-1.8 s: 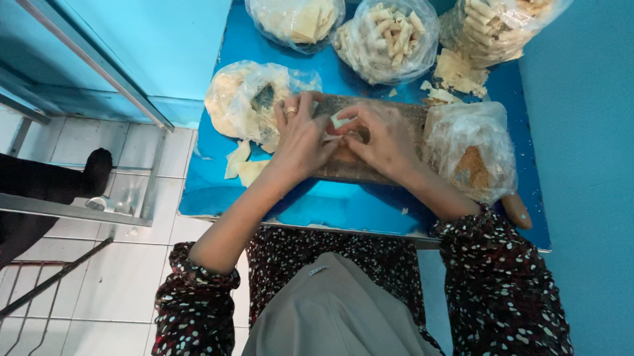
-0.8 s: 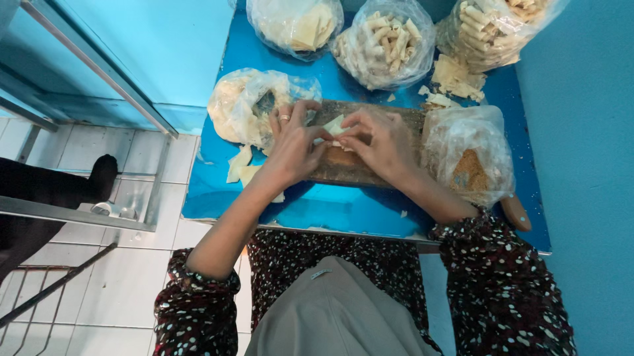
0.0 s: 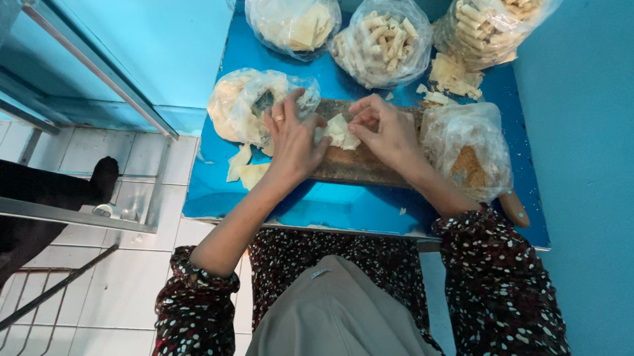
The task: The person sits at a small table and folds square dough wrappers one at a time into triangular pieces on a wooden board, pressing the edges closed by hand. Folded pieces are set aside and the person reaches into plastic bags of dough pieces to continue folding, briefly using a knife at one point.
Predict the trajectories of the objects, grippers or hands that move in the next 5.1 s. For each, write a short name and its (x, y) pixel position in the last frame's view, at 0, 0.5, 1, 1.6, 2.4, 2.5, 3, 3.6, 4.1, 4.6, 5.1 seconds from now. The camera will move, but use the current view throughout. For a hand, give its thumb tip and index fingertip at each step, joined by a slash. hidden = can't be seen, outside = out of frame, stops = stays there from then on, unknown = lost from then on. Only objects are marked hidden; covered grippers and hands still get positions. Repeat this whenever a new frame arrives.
pale dough wrapper: (341, 132) (333, 131) (334, 130) (337, 126) (353, 135) (353, 129) (341, 122) stops
pale dough wrapper: hidden hidden hidden hidden (345, 161) (348, 158) (348, 158) (347, 156) (314, 156) hidden hidden
left hand: (327, 141)/(323, 127) (327, 143)/(325, 123) (328, 143)/(330, 114) (328, 143)/(328, 136) (347, 143)/(346, 130) (347, 140)/(351, 119) (333, 127)/(331, 112) (336, 149)/(331, 139) (295, 154)/(303, 139) (325, 140)/(326, 134) (333, 127)/(333, 126)
right hand: (348, 128)/(354, 108) (338, 141)/(340, 119) (343, 142)/(346, 114) (337, 148)/(341, 112) (358, 150)/(361, 112) (360, 145)/(364, 108) (344, 135)/(351, 115) (343, 138)/(345, 133) (342, 136)/(345, 131) (341, 135)/(345, 129) (344, 141)/(347, 130)

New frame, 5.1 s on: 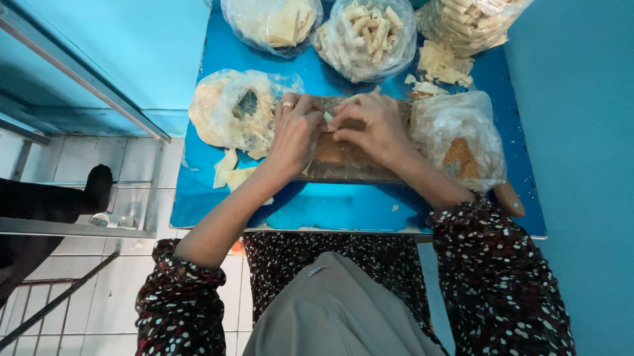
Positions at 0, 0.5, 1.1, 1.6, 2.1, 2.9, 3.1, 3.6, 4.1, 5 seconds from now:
pale dough wrapper: hidden hidden (308, 159) (308, 159) (308, 159) (308, 159) (305, 153) (304, 152) (308, 161) (303, 142)
left hand: (322, 124)/(322, 123) (324, 129)/(322, 127) (323, 128)/(320, 123) (322, 126)/(322, 119) (307, 98)/(300, 63) (304, 154)/(300, 137) (311, 177)/(303, 156) (312, 176)/(309, 149) (312, 143)/(307, 112) (294, 142)/(292, 138)
right hand: (335, 138)/(337, 127) (332, 129)/(336, 121) (332, 124)/(335, 117) (333, 128)/(334, 121) (327, 117)/(326, 107) (362, 54)/(370, 49) (390, 15)/(388, 13) (388, 15)/(381, 16) (341, 133)/(343, 113) (334, 132)/(323, 96)

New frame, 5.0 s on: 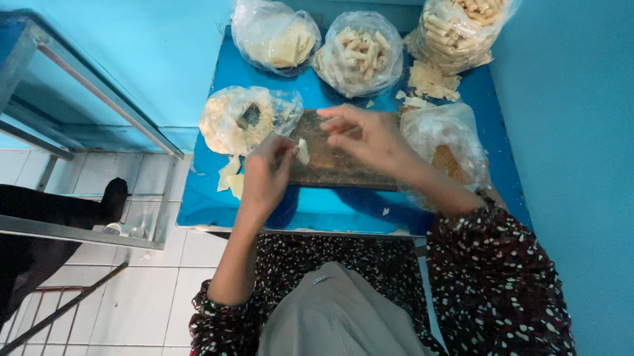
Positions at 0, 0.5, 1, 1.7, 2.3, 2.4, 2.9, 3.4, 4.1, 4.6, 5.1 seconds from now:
pale dough wrapper: (302, 151) (315, 177) (317, 162) (320, 155) (323, 160) (327, 158) (304, 156) (313, 159) (313, 168) (312, 158) (320, 145)
left hand: (294, 151)/(291, 148) (290, 164)/(294, 161) (299, 162)/(295, 137) (298, 162)/(305, 157) (315, 181)/(311, 168) (332, 181)/(325, 171) (332, 169)/(330, 162) (301, 142)/(300, 138) (284, 158)/(290, 152) (299, 151)/(292, 146) (330, 175)/(324, 149)
right hand: (330, 141)/(320, 109) (333, 172)/(319, 128) (333, 146)/(319, 125) (335, 160)/(313, 131) (419, 174)/(419, 158) (404, 179)/(400, 163) (384, 195)/(386, 185) (405, 208)/(407, 199) (357, 201)/(368, 155) (330, 169)/(324, 131) (326, 138)/(320, 112)

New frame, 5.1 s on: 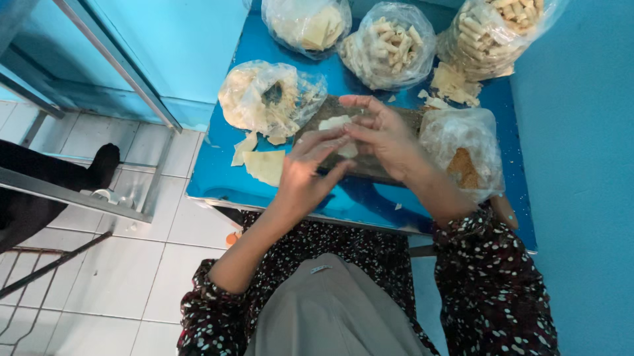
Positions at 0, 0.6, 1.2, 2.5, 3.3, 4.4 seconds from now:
pale dough wrapper: (339, 133) (332, 139) (329, 144) (316, 147) (324, 144) (323, 142)
left hand: (347, 164)/(345, 136) (317, 144)/(314, 121) (320, 154)/(318, 149) (306, 149)/(302, 134) (302, 145)/(299, 143) (313, 153)/(317, 143)
right hand: (346, 126)/(341, 100) (338, 137)/(334, 101) (391, 141)/(381, 123) (316, 144)/(324, 134) (341, 153)/(341, 134) (330, 145)/(328, 128)

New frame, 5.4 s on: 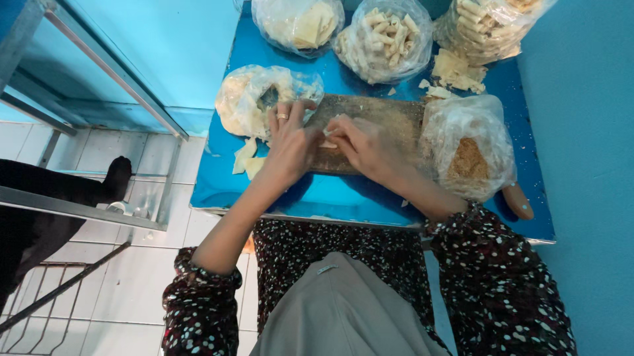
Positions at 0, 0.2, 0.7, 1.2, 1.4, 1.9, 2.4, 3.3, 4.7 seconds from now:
pale dough wrapper: (329, 139) (328, 137) (331, 134) (331, 136) (332, 130) (332, 130) (336, 124) (338, 174) hidden
yellowish dough wrapper: (255, 168) (255, 168) (255, 168) (255, 168) (255, 168) (255, 168) (255, 168) (255, 168) (272, 174)
left hand: (318, 142)/(321, 129) (317, 146)/(321, 134) (320, 141)/(324, 134) (322, 141)/(327, 131) (329, 134)/(329, 126) (328, 128)/(330, 124) (277, 138)/(274, 108) (331, 178)/(331, 166) (267, 174)/(256, 167)
right hand: (331, 139)/(333, 126) (332, 147)/(335, 128) (333, 137)/(336, 120) (335, 139)/(339, 132) (329, 134)/(332, 118) (335, 131)/(338, 115) (339, 108)/(332, 98) (338, 169)/(320, 143) (341, 86)/(340, 33)

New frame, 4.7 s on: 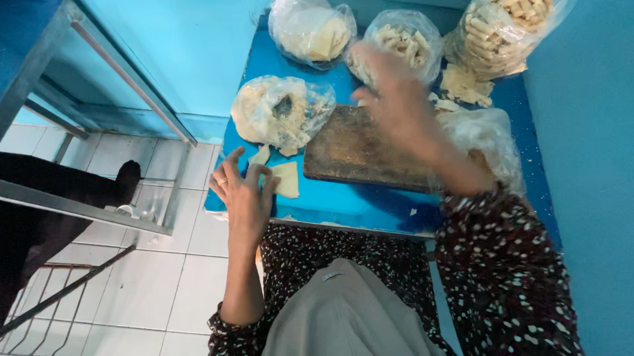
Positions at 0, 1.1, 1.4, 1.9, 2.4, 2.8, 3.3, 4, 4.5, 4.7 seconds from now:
yellowish dough wrapper: (284, 179) (400, 137) (349, 134) (348, 142) (336, 155) stops
left hand: (277, 180)/(267, 173) (235, 186)/(224, 176) (278, 180)/(269, 166) (333, 177)/(327, 160) (346, 176)/(335, 162) (346, 171)/(336, 156) (399, 34)/(388, 11) (362, 23)/outside (374, 29)/outside (331, 87)/(319, 57)
right hand: (353, 96)/(354, 47) (405, 120)/(397, 101) (362, 126)/(358, 102) (355, 110)/(353, 97) (356, 93)/(339, 72) (395, 41)/outside (405, 50)/(430, 5) (411, 55)/outside (416, 68)/(432, 10) (346, 146)/(333, 110)

